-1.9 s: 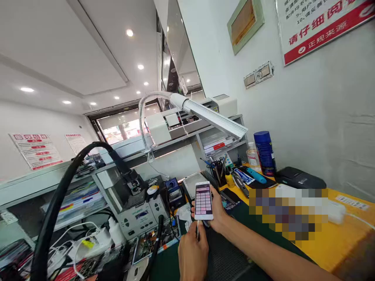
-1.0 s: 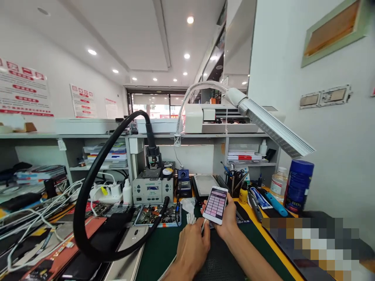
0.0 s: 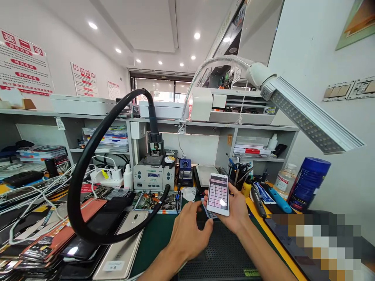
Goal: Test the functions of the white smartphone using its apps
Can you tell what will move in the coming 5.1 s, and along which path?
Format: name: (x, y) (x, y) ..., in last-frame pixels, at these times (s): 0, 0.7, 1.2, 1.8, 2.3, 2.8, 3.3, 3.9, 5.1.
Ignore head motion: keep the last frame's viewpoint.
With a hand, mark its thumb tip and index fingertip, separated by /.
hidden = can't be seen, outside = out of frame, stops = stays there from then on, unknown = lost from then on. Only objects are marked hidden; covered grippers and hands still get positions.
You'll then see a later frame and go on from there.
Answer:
white smartphone: (218, 194) (208, 203) (199, 208) (193, 208) (194, 209) (190, 198) (195, 196) (201, 199) (199, 205)
left hand: (210, 219)/(206, 205) (202, 216)/(206, 205) (188, 201)/(202, 203) (180, 189)/(198, 197) (182, 190)/(198, 197) (177, 188)/(193, 188) (174, 186)/(192, 193) (185, 195)/(193, 194) (179, 189)/(192, 195)
right hand: (225, 183)/(212, 185) (214, 187)/(202, 194) (204, 191)/(196, 198) (200, 218)/(191, 199) (199, 205)/(193, 200) (198, 201)/(202, 191) (202, 211)/(207, 184) (220, 186)/(208, 191) (222, 185)/(207, 190)

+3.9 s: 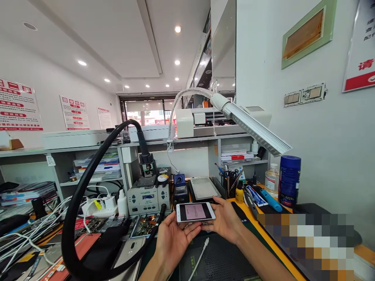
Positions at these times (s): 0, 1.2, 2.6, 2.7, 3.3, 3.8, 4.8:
white smartphone: (195, 212) (194, 219) (196, 220) (195, 219) (193, 213) (188, 215) (190, 219)
left hand: (179, 211)/(188, 208) (173, 206)/(187, 210) (173, 204)/(193, 213) (172, 204)/(193, 213) (170, 203)/(189, 210) (166, 203)/(184, 206) (172, 204)/(188, 208)
right hand: (211, 196)/(201, 203) (212, 195)/(200, 203) (209, 201)/(200, 209) (209, 201)/(200, 209) (210, 200)/(202, 207) (203, 204)/(192, 218) (204, 201)/(191, 221)

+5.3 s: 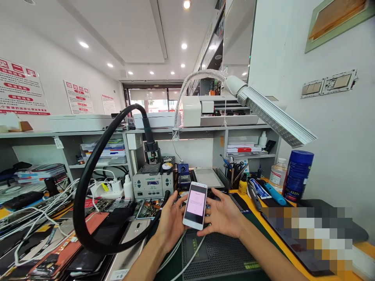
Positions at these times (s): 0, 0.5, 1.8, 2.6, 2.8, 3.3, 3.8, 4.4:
left hand: (179, 191)/(192, 193) (186, 195)/(202, 201) (181, 193)/(196, 200) (178, 193)/(196, 201) (180, 194)/(197, 200) (180, 193)/(198, 202) (182, 194)/(200, 203) (182, 195)/(201, 204)
right hand: (212, 188)/(195, 198) (211, 187)/(196, 199) (206, 193)/(198, 202) (204, 200)/(205, 215) (204, 208)/(204, 215) (201, 218)/(191, 200) (195, 210)/(191, 203) (198, 211)/(191, 203)

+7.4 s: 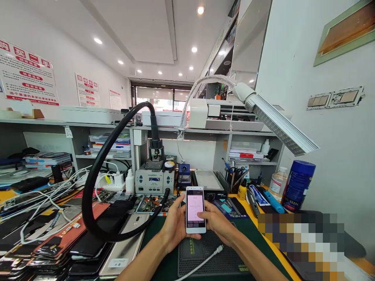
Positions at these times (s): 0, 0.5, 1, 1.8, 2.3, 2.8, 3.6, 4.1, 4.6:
left hand: (185, 195)/(202, 204) (186, 194)/(202, 203) (185, 195)/(201, 204) (185, 195)/(201, 204) (185, 195)/(201, 203) (185, 195)/(201, 204) (190, 200)/(201, 205) (192, 201)/(201, 207) (189, 197)/(201, 204)
right hand: (197, 214)/(191, 203) (196, 210)/(191, 202) (197, 209)/(191, 201) (203, 197)/(192, 203) (199, 202)/(193, 203) (199, 215)/(192, 204) (198, 211)/(192, 203) (199, 207)/(192, 204) (199, 215)/(191, 204)

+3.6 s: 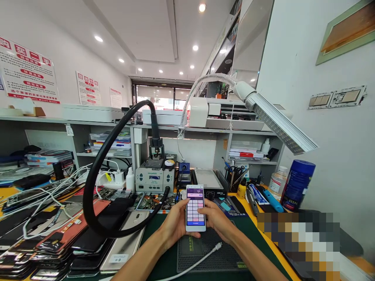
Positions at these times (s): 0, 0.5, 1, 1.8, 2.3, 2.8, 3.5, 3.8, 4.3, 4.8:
right hand: (197, 208)/(191, 201) (199, 205)/(192, 202) (198, 213)/(191, 202) (197, 210)/(191, 203) (200, 220)/(191, 203) (200, 216)/(190, 202) (201, 218)/(191, 202) (199, 219)/(191, 203) (201, 212)/(191, 200) (202, 196)/(193, 202)

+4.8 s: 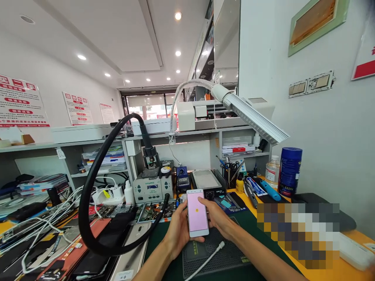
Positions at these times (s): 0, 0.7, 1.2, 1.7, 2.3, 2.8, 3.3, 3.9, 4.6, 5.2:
left hand: (188, 200)/(202, 204) (188, 199)/(204, 207) (189, 200)/(203, 208) (189, 200)/(203, 208) (189, 204)/(202, 208) (188, 200)/(204, 208) (189, 201)/(206, 210) (190, 201)/(208, 210) (190, 201)/(207, 210) (189, 200)/(205, 212)
right hand: (200, 197)/(193, 205) (203, 222)/(194, 208) (207, 225)/(195, 210) (204, 225)/(193, 210) (200, 217)/(192, 207) (201, 196)/(194, 207) (199, 196)/(194, 208) (204, 192)/(196, 209) stops

